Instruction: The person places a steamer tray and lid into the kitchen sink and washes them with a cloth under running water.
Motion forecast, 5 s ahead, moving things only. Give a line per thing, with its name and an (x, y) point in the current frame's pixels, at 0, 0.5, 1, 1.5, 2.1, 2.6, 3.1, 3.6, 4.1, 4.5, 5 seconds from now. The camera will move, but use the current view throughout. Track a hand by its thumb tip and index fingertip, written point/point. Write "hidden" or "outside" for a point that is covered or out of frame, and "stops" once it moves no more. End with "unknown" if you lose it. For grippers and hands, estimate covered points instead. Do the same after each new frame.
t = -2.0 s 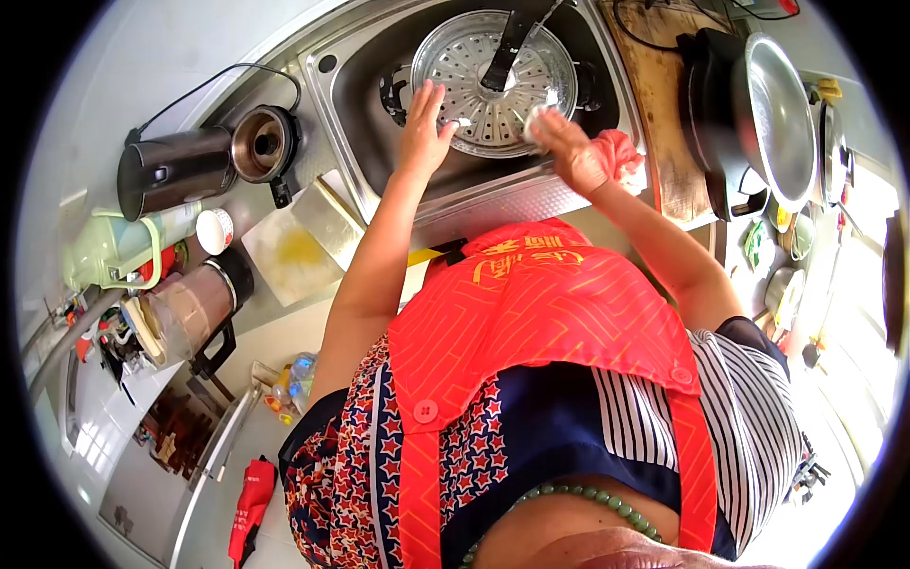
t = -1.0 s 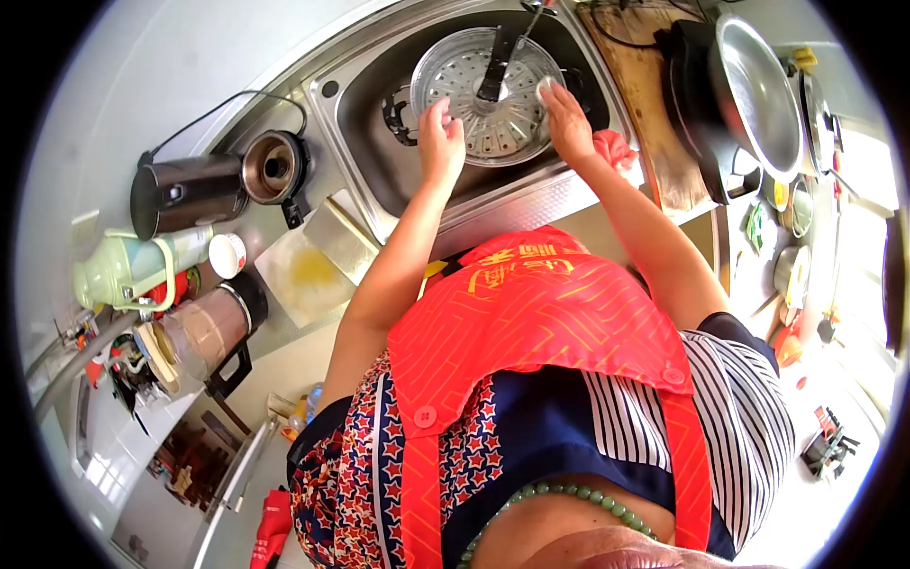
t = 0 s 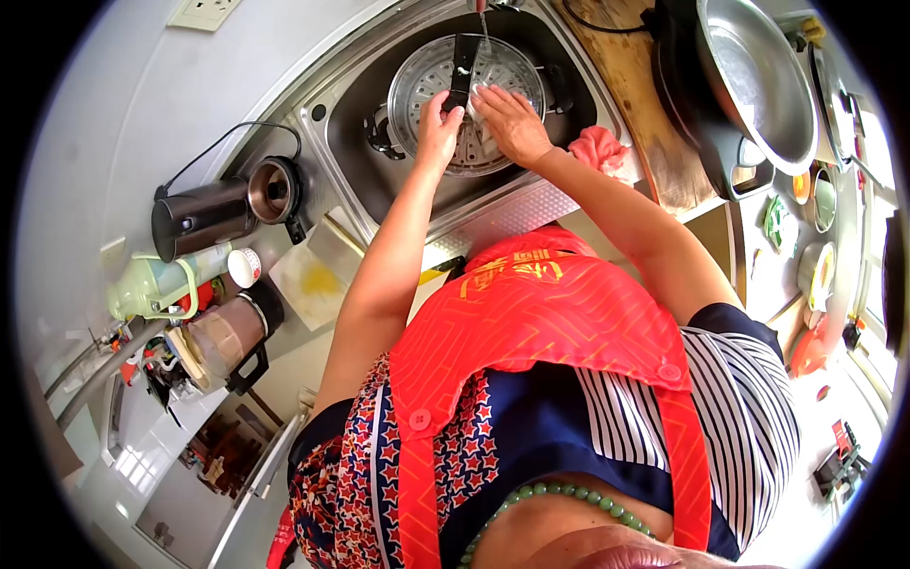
glass lid with black handle: (464, 102) (464, 104) (462, 103) (465, 100) (465, 100) (466, 101) (453, 115) (441, 102) (491, 101) (488, 99) (482, 98)
white dishcloth: (481, 108) (480, 116) (438, 122) (423, 74) (474, 105) (528, 59) (551, 58) (546, 54) (401, 69) (411, 44) (438, 25)
left hand: (460, 110)/(449, 94) (457, 129)/(437, 107) (455, 148)/(443, 124) (418, 71)/(424, 63) (468, 102)/(480, 88) (475, 93)/(450, 80) (433, 91)/(416, 91) (423, 92)/(430, 92) (481, 73)/(497, 85) (480, 73)/(496, 86) (477, 72)/(483, 84)
right hand: (492, 122)/(477, 100) (492, 139)/(472, 116) (472, 160)/(454, 134) (514, 147)/(502, 134) (479, 89)/(475, 87) (531, 49)/(528, 52) (559, 48)/(552, 50) (552, 45)/(544, 48) (411, 112)/(404, 67) (420, 75)/(411, 32) (437, 68)/(441, 23)

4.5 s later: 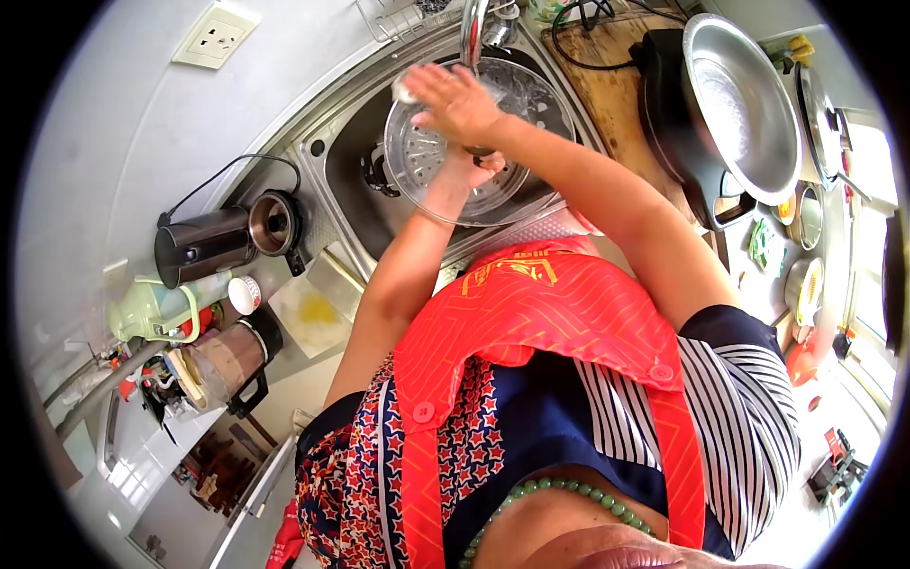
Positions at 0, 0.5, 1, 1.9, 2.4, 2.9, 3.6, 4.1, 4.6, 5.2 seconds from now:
glass lid with black handle: (479, 141) (473, 139) (435, 125) (434, 151) (411, 146) (453, 141) (483, 129) (485, 119) (496, 125) (484, 111)
white dishcloth: (407, 90) (432, 70) (461, 152) (410, 128) hidden hidden hidden hidden hidden hidden
left hand: (472, 117)/(487, 131) (469, 116)/(475, 128) (426, 108)/(437, 106) (425, 132)/(436, 141) (391, 143)/(397, 147) (433, 126)/(421, 133) (471, 114)/(460, 117) (474, 118)/(463, 108) (487, 145)/(500, 138) (467, 110)/(458, 89)
right hand: (415, 120)/(406, 78) (431, 113)/(435, 68) (475, 191)/(458, 152) (430, 156)/(410, 129) (481, 138)/(467, 124) (502, 128)/(495, 112) (543, 124)/(536, 105) (547, 124)/(542, 120) (562, 92)/(548, 94) (550, 87)/(533, 87)

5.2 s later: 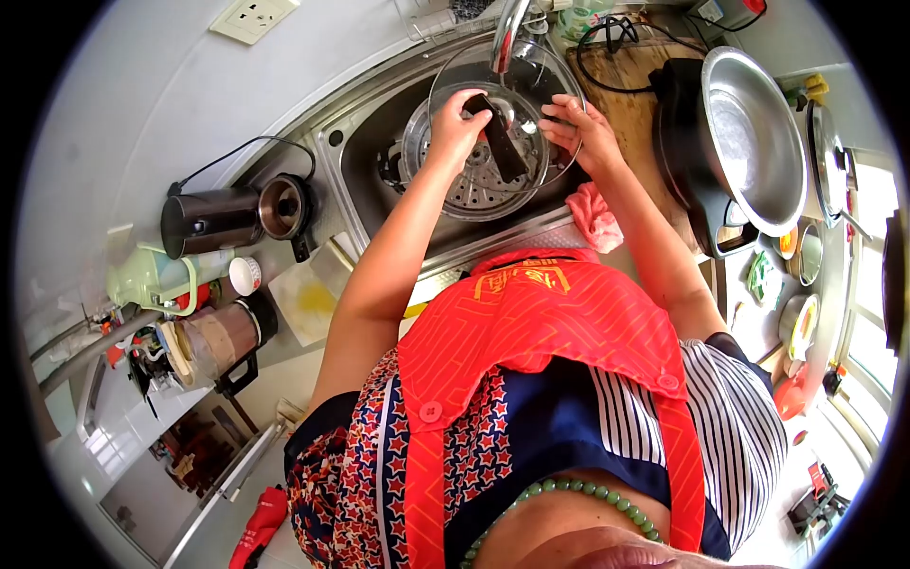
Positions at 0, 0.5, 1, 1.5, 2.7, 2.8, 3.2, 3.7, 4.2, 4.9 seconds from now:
glass lid with black handle: (506, 118) (500, 86) (511, 89) (502, 88) (524, 134) (523, 135) (523, 125) (496, 117) (469, 153) (505, 137)
left hand: (491, 116)/(484, 94) (499, 71)/(489, 54) (499, 71)/(509, 67) (512, 87)/(490, 63) (518, 140)/(529, 147) (521, 143)/(531, 151) (518, 154)/(513, 145) (469, 126)/(471, 116) (409, 165)/(430, 146) (433, 156)/(456, 134)
right hand: (573, 102)/(556, 100) (573, 77)/(557, 73) (587, 91)/(571, 87) (580, 90)/(565, 86) (587, 108)/(563, 101) (590, 116)/(565, 107) (588, 122)/(568, 106) (542, 134)/(533, 112) (504, 204)/(480, 189) (458, 188)/(439, 146)

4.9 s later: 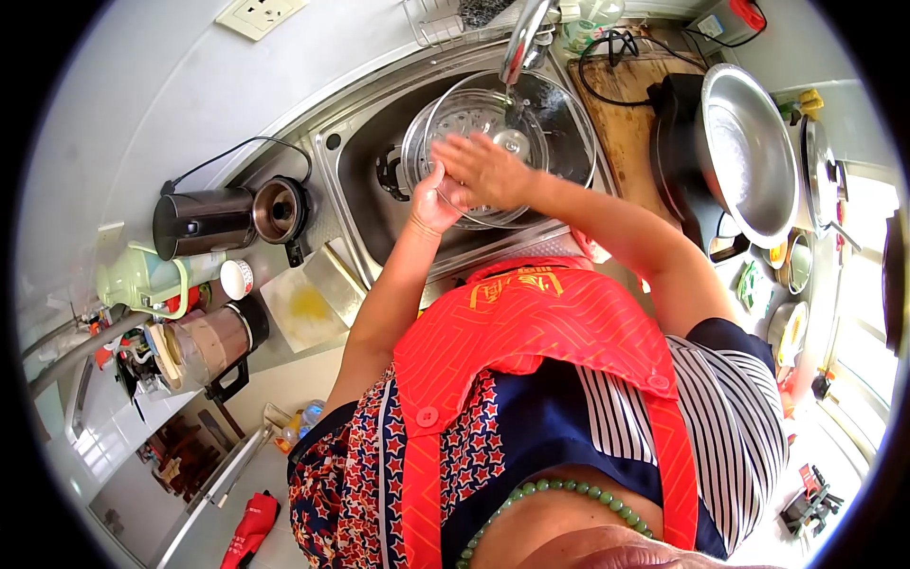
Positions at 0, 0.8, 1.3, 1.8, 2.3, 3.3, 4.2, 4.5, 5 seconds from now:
glass lid with black handle: (510, 147) (463, 135) (500, 160) (462, 135) (456, 148) (480, 146) (481, 123) (459, 133) (452, 153)
left hand: (439, 162)/(460, 141) (389, 165)/(420, 139) (416, 175)/(455, 158) (388, 166)/(421, 141) (386, 175)/(412, 156) (401, 173)/(438, 154) (403, 142)/(430, 128) (381, 158)/(410, 144) (434, 190)/(432, 151)
right hand: (462, 195)/(444, 153) (498, 197)/(489, 157) (450, 155)/(435, 118) (522, 181)/(514, 144) (517, 166)/(522, 130) (521, 128)/(516, 91) (538, 134)/(531, 116) (520, 130)/(512, 118) (517, 146)/(505, 138)

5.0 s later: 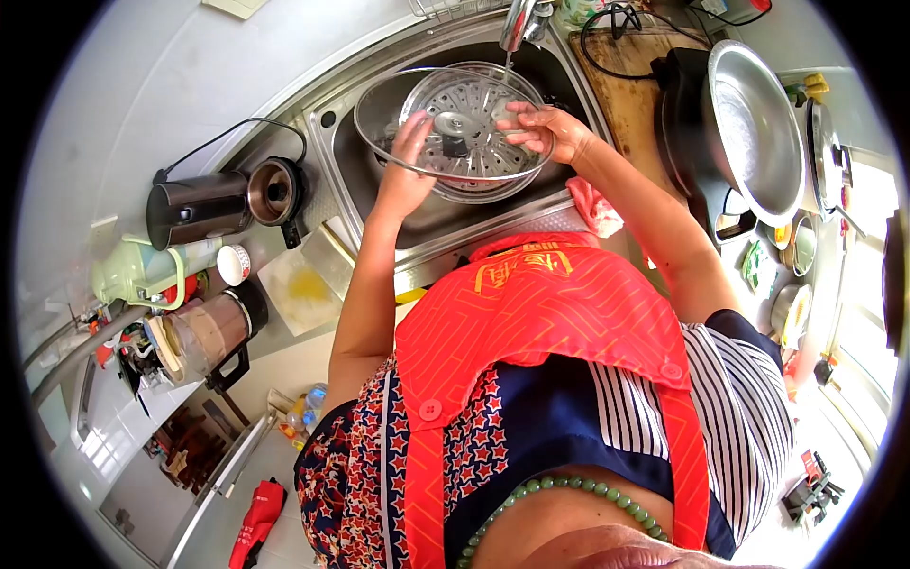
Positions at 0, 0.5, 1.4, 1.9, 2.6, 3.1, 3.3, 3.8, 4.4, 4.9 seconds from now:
glass lid with black handle: (454, 124) (451, 101) (451, 121) (469, 116) (470, 106) (463, 106) (466, 104) (484, 108) (467, 118) (465, 121)
left hand: (435, 161)/(433, 122) (467, 136)/(463, 130) (443, 129)/(460, 140) (446, 113)/(465, 120) (450, 105)/(469, 113) (455, 109)/(474, 119) unknown
right hand: (521, 116)/(507, 108) (536, 67)/(506, 94) (518, 91)/(505, 76) (510, 63)/(509, 67) (518, 60)/(506, 57) (515, 61)/(511, 67) (527, 67)/(519, 67) (537, 58)/(482, 54) (478, 81)/(493, 40) (489, 83)/(493, 41)

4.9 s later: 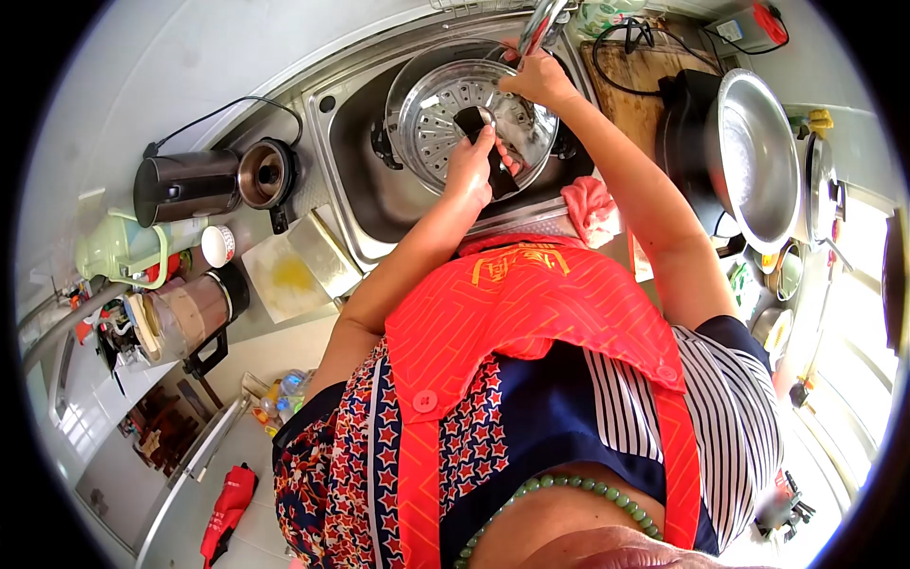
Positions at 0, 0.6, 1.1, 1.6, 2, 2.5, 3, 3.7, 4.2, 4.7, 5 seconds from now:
glass lid with black handle: (471, 119) (472, 123) (467, 118) (508, 139) (500, 138) (468, 125) (466, 129) (453, 128) (430, 148) (451, 147) (447, 144)
white dishcloth: (518, 124) (518, 124) (518, 124) (518, 124) (518, 124) (518, 124) (518, 124) (518, 124) (508, 130) (423, 81) (486, 69)
left hand: (489, 126)/(495, 136) (494, 131)/(499, 140) (496, 138)/(496, 148) (515, 165)/(509, 173) (501, 165)/(489, 173) (483, 159)/(462, 153) (477, 164)/(460, 159) (390, 138)/(396, 123) (368, 157)/(384, 145) (411, 148)/(409, 118) (412, 156)/(406, 125)
right hand: (499, 84)/(507, 41) (505, 89)/(520, 55) (521, 102)/(532, 66) (510, 83)/(513, 59) (516, 84)/(507, 62) (502, 83)/(512, 64) (507, 84)/(513, 74) (513, 80)/(510, 84) (502, 128)/(501, 121) (423, 108)/(413, 95) (479, 70)/(478, 66)

